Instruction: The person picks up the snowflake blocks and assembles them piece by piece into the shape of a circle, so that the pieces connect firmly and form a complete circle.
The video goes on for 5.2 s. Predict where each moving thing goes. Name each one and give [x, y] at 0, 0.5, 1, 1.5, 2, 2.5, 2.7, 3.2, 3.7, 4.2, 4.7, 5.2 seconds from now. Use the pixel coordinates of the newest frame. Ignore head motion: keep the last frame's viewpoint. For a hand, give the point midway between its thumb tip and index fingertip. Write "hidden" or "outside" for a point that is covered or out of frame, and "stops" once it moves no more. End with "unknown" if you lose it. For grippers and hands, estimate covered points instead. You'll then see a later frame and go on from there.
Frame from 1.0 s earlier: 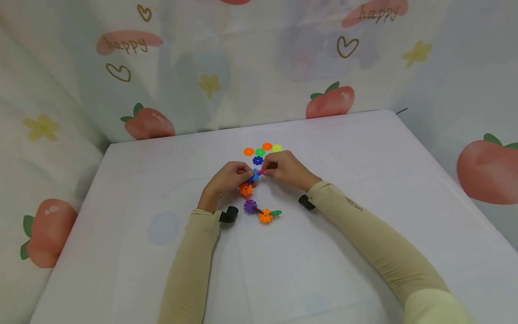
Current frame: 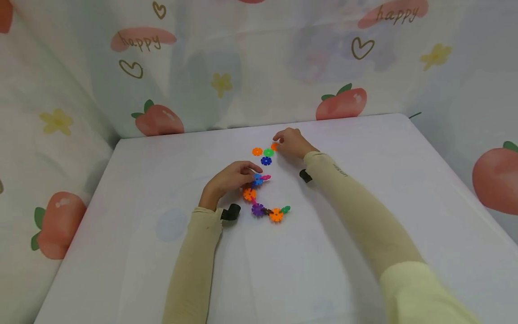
chain of linked snowflake blocks: [250, 194] [249, 196] [250, 197] [250, 197] [250, 196] [250, 198] [249, 199] [251, 201] [250, 205] stops
pink snowflake block: [266, 177] [265, 176] [265, 176] [265, 176] [264, 177] [264, 179] [263, 179] [263, 177] [261, 181] [256, 183] stops
orange snowflake block: [274, 147] [278, 147] [284, 154] [277, 168] [274, 174] [273, 176] [272, 177] [271, 174] [269, 179] [264, 179] stops
dark blue snowflake block: [266, 160] [266, 160] [266, 160] [266, 160] [266, 160] [266, 160] [266, 160] [266, 160] [266, 160] [266, 162] [273, 163] [274, 171]
right hand: [285, 144] [290, 147] [294, 153] [287, 166] [285, 172] [284, 173] [283, 174] [282, 171] [278, 151] [275, 162] [284, 163] [287, 173]

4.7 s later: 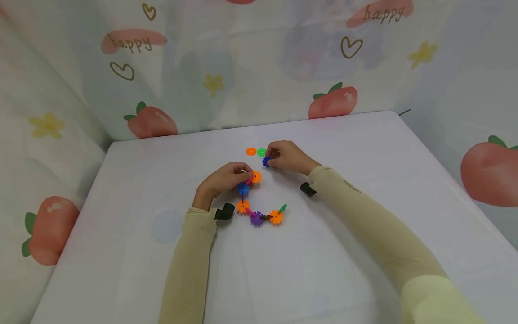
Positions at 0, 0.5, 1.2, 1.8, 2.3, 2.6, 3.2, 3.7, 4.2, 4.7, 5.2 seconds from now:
dark blue snowflake block: [266, 162] [267, 169] [263, 173] [261, 173] [261, 175] stops
light green snowflake block: [261, 152] [261, 152] [261, 152] [261, 152] [261, 152] [260, 151] [267, 152] [269, 165] [267, 171] stops
right hand: [277, 162] [280, 171] [275, 176] [273, 171] [272, 149] [270, 150] [277, 149] [278, 161] [277, 168] [274, 171] [276, 158]

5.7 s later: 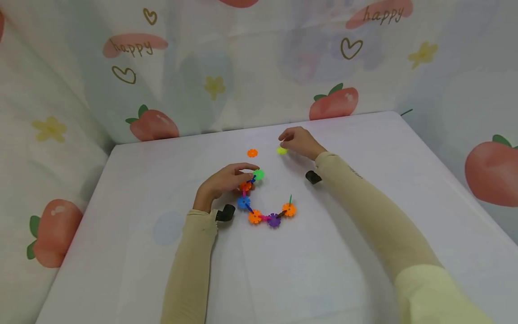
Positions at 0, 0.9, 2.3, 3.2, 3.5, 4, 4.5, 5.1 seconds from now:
orange snowflake block: [246, 186] [246, 186] [246, 186] [246, 187] [246, 187] [246, 188] [244, 191] [239, 195]
dark blue snowflake block: [253, 180] [253, 179] [254, 178] [253, 180] [253, 180] [253, 180] [250, 185] [243, 187]
light green snowflake block: [258, 175] [259, 174] [261, 174] [260, 175] [259, 175] [259, 174] [255, 178] [249, 182]
yellow snowflake block: [282, 150] [283, 155] [270, 173] [268, 173] [267, 173] [267, 172] [263, 177] [256, 177]
right hand: [289, 144] [293, 153] [281, 175] [278, 176] [277, 176] [276, 177] [266, 154] [261, 150]

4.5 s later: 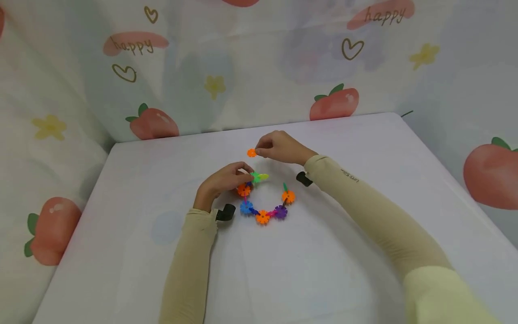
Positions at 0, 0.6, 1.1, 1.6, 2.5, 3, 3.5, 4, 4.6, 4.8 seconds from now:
pink snowflake block: [244, 199] [241, 203] [240, 207] [241, 208] [242, 207] [242, 207] [241, 207] [242, 208] stops
orange snowflake block: [244, 191] [239, 195] [237, 198] [237, 200] [238, 199] [237, 199] [237, 199] [237, 200] [237, 202] [239, 205]
dark blue snowflake block: [249, 184] [243, 187] [240, 189] [240, 190] [241, 189] [239, 190] [240, 190] [240, 190] [239, 194] [240, 196]
light green snowflake block: [255, 178] [248, 182] [246, 184] [246, 186] [247, 183] [246, 184] [246, 186] [247, 185] hidden hidden
yellow snowflake block: [263, 176] [255, 177] [253, 178] [253, 179] [254, 178] [253, 179] [253, 179] [252, 181] hidden hidden
orange snowflake block: [252, 153] [251, 152] [254, 152] [259, 153] [263, 171] [262, 175] [260, 177] [258, 177] [258, 180] [262, 183]
right hand: [266, 154] [261, 150] [264, 153] [269, 151] [272, 169] [271, 173] [270, 174] [270, 172] [288, 190] [286, 189]

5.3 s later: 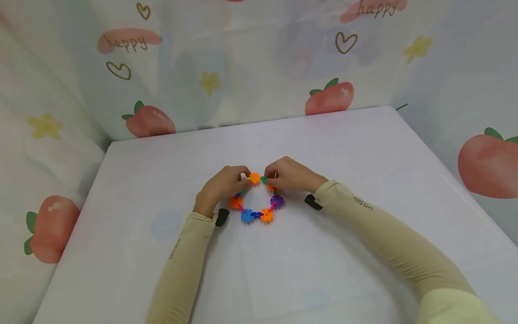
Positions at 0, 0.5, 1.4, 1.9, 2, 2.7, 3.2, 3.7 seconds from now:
left hand: [260, 181] [260, 181] [259, 181] [265, 182] [263, 182] [265, 183] [267, 184] [234, 181]

